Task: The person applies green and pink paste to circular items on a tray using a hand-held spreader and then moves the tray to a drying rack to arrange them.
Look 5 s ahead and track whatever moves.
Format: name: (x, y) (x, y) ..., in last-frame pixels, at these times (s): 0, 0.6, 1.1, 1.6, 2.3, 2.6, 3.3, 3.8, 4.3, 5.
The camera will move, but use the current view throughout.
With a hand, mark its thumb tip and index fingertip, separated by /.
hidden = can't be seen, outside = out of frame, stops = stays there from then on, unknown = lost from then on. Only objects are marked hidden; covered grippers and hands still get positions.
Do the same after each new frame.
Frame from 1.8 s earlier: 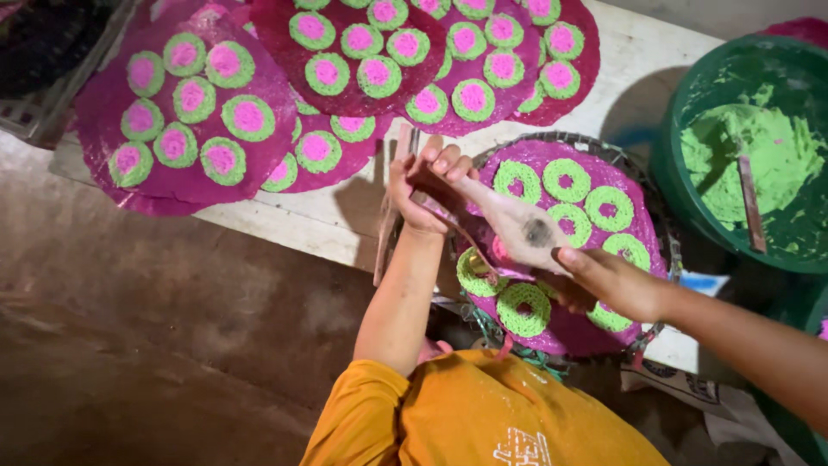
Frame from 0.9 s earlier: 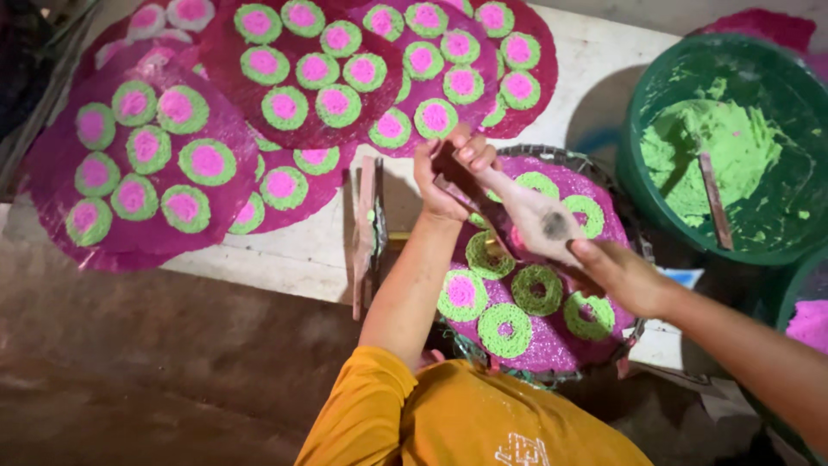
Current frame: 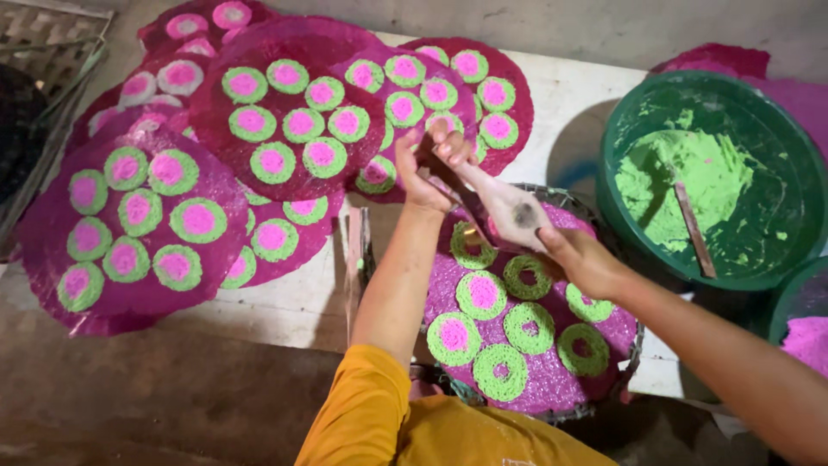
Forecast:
wooden hand press with pink paste: (505, 215) (521, 233) (568, 265) (543, 268) (531, 278) (551, 280) (633, 265) (654, 229) (644, 227) (693, 218)
left hand: (413, 132)/(436, 145) (414, 148)/(461, 138) (491, 179)/(506, 197) (471, 176)/(489, 194) (446, 200)/(462, 215) (471, 183)/(488, 199) (556, 185)/(566, 202) (592, 141)/(595, 159) (581, 141)/(588, 158) (563, 252)/(600, 221)
right hand: (547, 228)/(549, 262) (575, 249)/(552, 290) (608, 285)/(598, 321) (586, 287)/(576, 320) (572, 295)/(579, 337) (591, 295)/(577, 337) (675, 281)/(663, 307) (696, 252)/(681, 275) (683, 247)/(670, 260) (723, 254)/(694, 275)

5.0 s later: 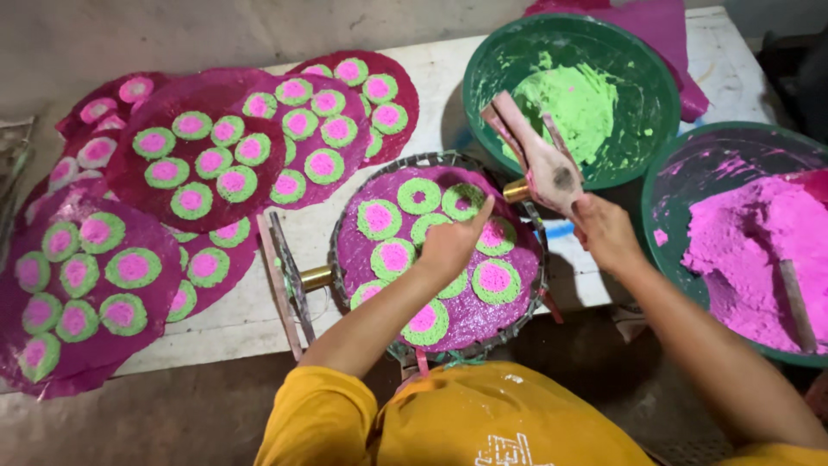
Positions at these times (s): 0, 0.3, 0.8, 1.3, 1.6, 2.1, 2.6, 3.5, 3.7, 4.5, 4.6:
wooden hand press with pink paste: (549, 173) (490, 220) (566, 427) (528, 316) (551, 243) (502, 206) (498, 249) (428, 259) (401, 253) (368, 199) (375, 196)
narrow wooden spatula with pink paste: (792, 295) (792, 295) (792, 295) (804, 282) (812, 274) (825, 261) (577, 286) (447, 290) (445, 282) (434, 250) (438, 263)
left hand: (463, 237)/(485, 200) (511, 249)/(529, 222) (514, 423)/(515, 416) (448, 323)/(495, 321) (541, 289)/(547, 284) (505, 259)/(495, 234) (488, 245)/(500, 201) (400, 262)/(426, 248) (388, 267)/(400, 267) (401, 217)/(346, 173) (403, 192)/(328, 154)
right hand: (579, 198)/(572, 223) (553, 268)/(568, 240) (615, 463)/(623, 432) (755, 323)/(763, 305) (782, 243)/outside outside (635, 320)/(601, 296) (502, 308)/(480, 274) (538, 311)/(494, 274) (472, 293)/(459, 258) (489, 309)/(478, 278)

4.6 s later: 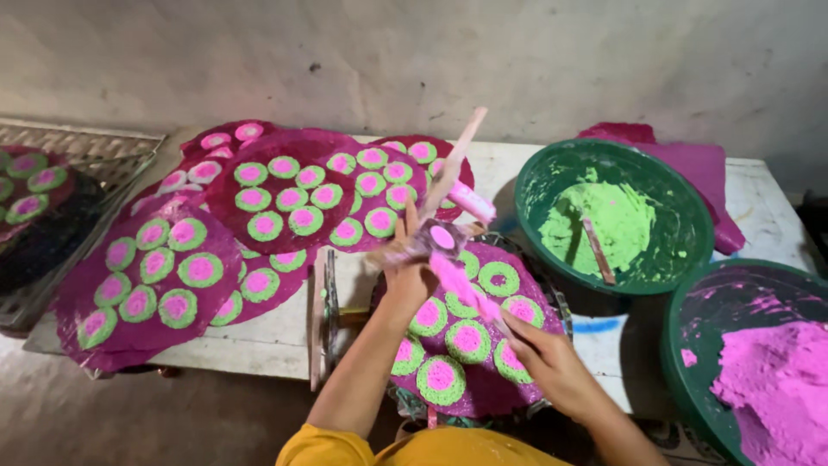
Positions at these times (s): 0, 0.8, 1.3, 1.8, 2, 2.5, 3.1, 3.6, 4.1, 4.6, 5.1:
wooden hand press with pink paste: (440, 227) (545, 296) (473, 295) (488, 236) (479, 229) (473, 221) (469, 214) (476, 211) (501, 214) (486, 214) (608, 367)
narrow wooden spatula with pink paste: (479, 300) (764, 401) stops
left hand: (463, 228)/(411, 186) (522, 346)/(533, 329) (492, 352)/(502, 325) (408, 191)/(431, 181) (412, 191)/(423, 195) (409, 179)/(421, 186) (407, 170)/(420, 178) (410, 158)/(424, 163) (442, 167)/(455, 177) (428, 143)/(456, 153) (332, 253)/(348, 251)
right hand: (520, 349)/(513, 320) (619, 281)/(659, 225) (516, 321)/(508, 271) (542, 249)/(534, 297) (524, 249)/(541, 295) (513, 248)/(527, 281) (502, 230)/(514, 262) (516, 235)/(519, 273) (534, 235)/(543, 270) (519, 251)/(518, 271) (602, 417)/(637, 415)

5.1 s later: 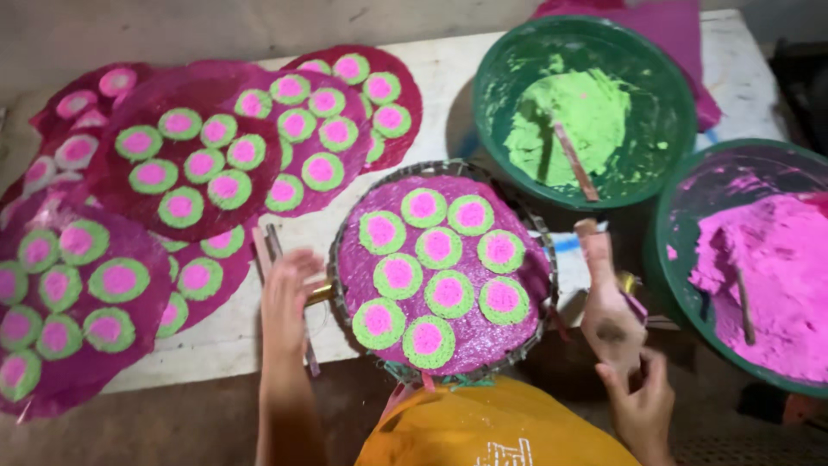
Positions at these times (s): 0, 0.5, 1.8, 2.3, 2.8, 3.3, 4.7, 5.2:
wooden hand press with pink paste: (612, 321) (595, 292) (363, 326) stops
left hand: (289, 265)/(308, 251) (355, 299)/(346, 289) outside outside outside outside outside outside
right hand: (605, 363)/(636, 350) (601, 343)/(639, 323) outside outside outside outside outside outside

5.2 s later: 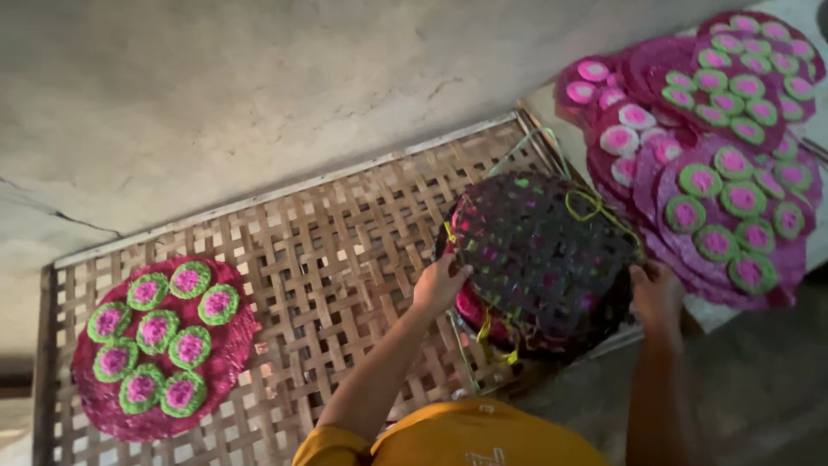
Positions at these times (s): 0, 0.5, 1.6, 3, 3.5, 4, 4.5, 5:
red round sheet of green-pink crackers: hidden (538, 260) (538, 260) (551, 251) (250, 398) (196, 412) stops
round woven tray with yellow strings: (543, 259) (362, 187) (372, 214) stops
round woven tray with green strings: hidden hidden hidden (541, 254) (541, 254) (541, 254) (557, 243) (344, 211)
small red cup: hidden (491, 221) (601, 313) hidden hidden hidden (740, 280) (740, 280)
left hand: (465, 269)/(453, 260) (325, 262)/(305, 248) (570, 308)/(548, 266) (467, 259)/(459, 255) outside (313, 316)/(323, 308) (477, 252)/(464, 239) (312, 278)/(301, 267)
right hand: (632, 270)/(646, 271) (532, 188)/(532, 155) (594, 326)/(582, 287) (590, 210)/(602, 210) (291, 318)/(288, 309) (521, 232)/(529, 221) (636, 266)/(645, 261) (501, 194)/(515, 162)

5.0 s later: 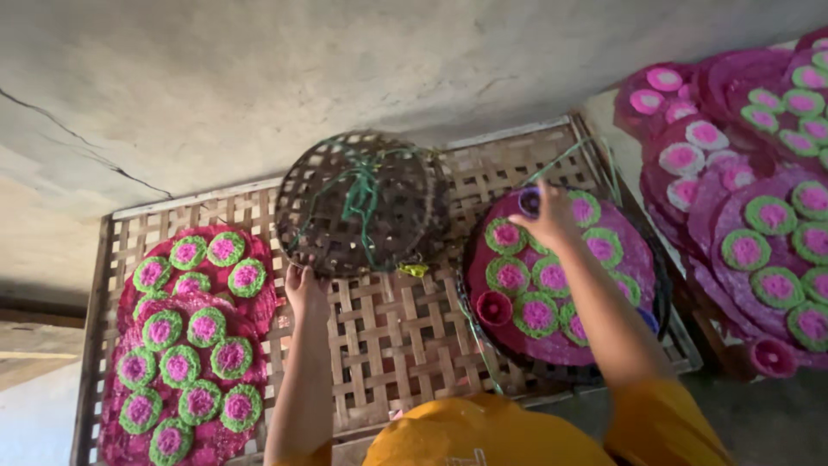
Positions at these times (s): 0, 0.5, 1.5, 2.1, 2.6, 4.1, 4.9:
magenta round sheet of green-pink crackers: (559, 276) (559, 276) (553, 274) (564, 275) (392, 275) (199, 277) (199, 277)
plain dark round woven tray: (653, 265) (653, 265) (653, 265) (653, 265) (653, 265) (514, 263) (347, 224)
small red cup: (493, 308) (506, 320) hidden hidden hidden hidden hidden
small blue cup: (646, 322) (646, 322) (790, 360) (795, 373) stops
small violet-blue cup: hidden hidden hidden hidden hidden (536, 209) (504, 220)
left hand: (310, 266)/(303, 253) (454, 273)/(454, 252) (485, 267)/(488, 248) (493, 283)/(496, 261) (310, 287)/(303, 262) (399, 280)/(402, 266) (481, 325)/(470, 292)
right hand: (517, 217)/(540, 184) (515, 329)/(511, 297) (740, 341)/(797, 327) (638, 263)/(645, 254) (435, 217)/(439, 210) (643, 296)/(640, 281) (491, 240)/(501, 204)

